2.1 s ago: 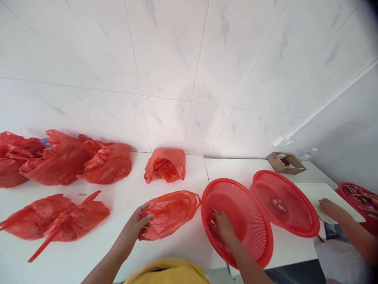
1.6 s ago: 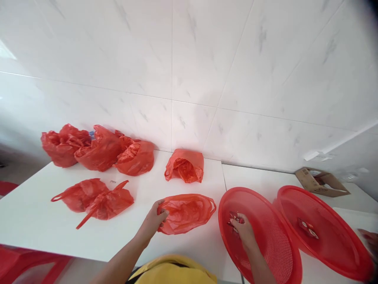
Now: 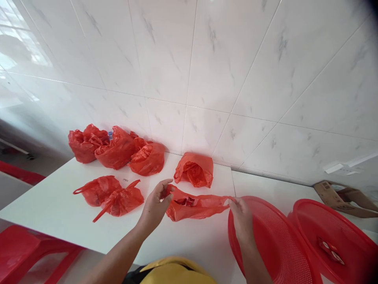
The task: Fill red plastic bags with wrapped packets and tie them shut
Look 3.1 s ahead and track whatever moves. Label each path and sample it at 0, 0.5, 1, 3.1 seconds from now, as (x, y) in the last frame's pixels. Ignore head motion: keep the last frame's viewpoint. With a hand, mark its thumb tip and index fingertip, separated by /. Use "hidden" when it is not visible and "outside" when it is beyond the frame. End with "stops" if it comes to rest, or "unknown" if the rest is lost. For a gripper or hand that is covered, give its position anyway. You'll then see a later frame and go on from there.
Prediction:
red plastic bag: (195, 205) (200, 224) (194, 241) (193, 241)
left hand: (172, 194)/(172, 181) (183, 212)/(193, 213) (185, 227)/(192, 231) (171, 253)/(172, 253)
right hand: (230, 200)/(229, 202) (227, 210)/(223, 214) (196, 227)/(193, 218) (209, 219)/(207, 216)

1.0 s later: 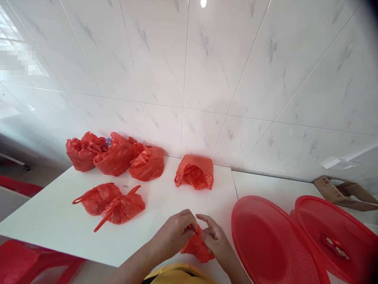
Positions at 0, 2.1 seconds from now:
left hand: (188, 232)/(195, 236) (175, 259)/(176, 259)
right hand: (200, 231)/(195, 221) (212, 222)/(209, 219)

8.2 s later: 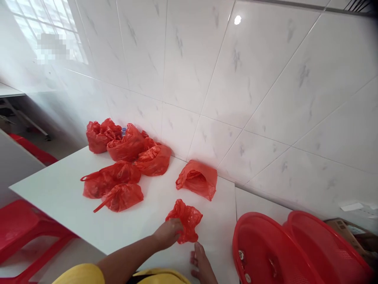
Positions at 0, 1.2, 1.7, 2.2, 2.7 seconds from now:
red plastic bag: (185, 220) (190, 221) (191, 222) (185, 230) (197, 221)
left hand: (177, 236)/(183, 236) (177, 211)/(172, 212) (185, 235)/(185, 231) (176, 213)/(178, 210) (184, 206)/(179, 205)

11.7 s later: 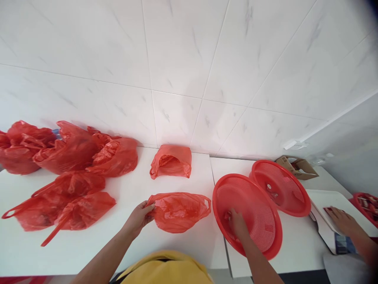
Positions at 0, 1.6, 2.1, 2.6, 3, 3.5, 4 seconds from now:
red plastic bag: (178, 211) (175, 214) (177, 213) (175, 213) (170, 215) (174, 214) (175, 202)
handful of red wrapped packets: (229, 218) (161, 203) (162, 202) (160, 203) stops
small wrapped packets: hidden (222, 203) (206, 205) (190, 207) (177, 209) (169, 216) hidden
left hand: (156, 205)/(153, 204) (160, 208)/(160, 201) (159, 209)/(159, 202) (157, 213)/(158, 202) (154, 214)/(156, 201) (156, 213)/(158, 199) (150, 206)/(153, 184)

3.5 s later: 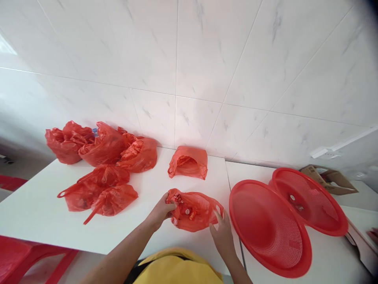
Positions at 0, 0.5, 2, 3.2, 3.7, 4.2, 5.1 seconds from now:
red plastic bag: (194, 211) (197, 199) (195, 212) (192, 216) (193, 213) stops
left hand: (180, 207)/(180, 195) (177, 198)/(178, 180) (165, 200)/(173, 189) (189, 199)/(193, 197) (187, 203)/(190, 205) (187, 198)/(187, 200) (169, 216)/(169, 217)
right hand: (212, 221)/(214, 209) (226, 212)/(223, 207) (218, 224)/(223, 225) (190, 199)/(190, 203) (197, 189)/(191, 199) (197, 201)/(195, 197) (208, 198)/(209, 197)

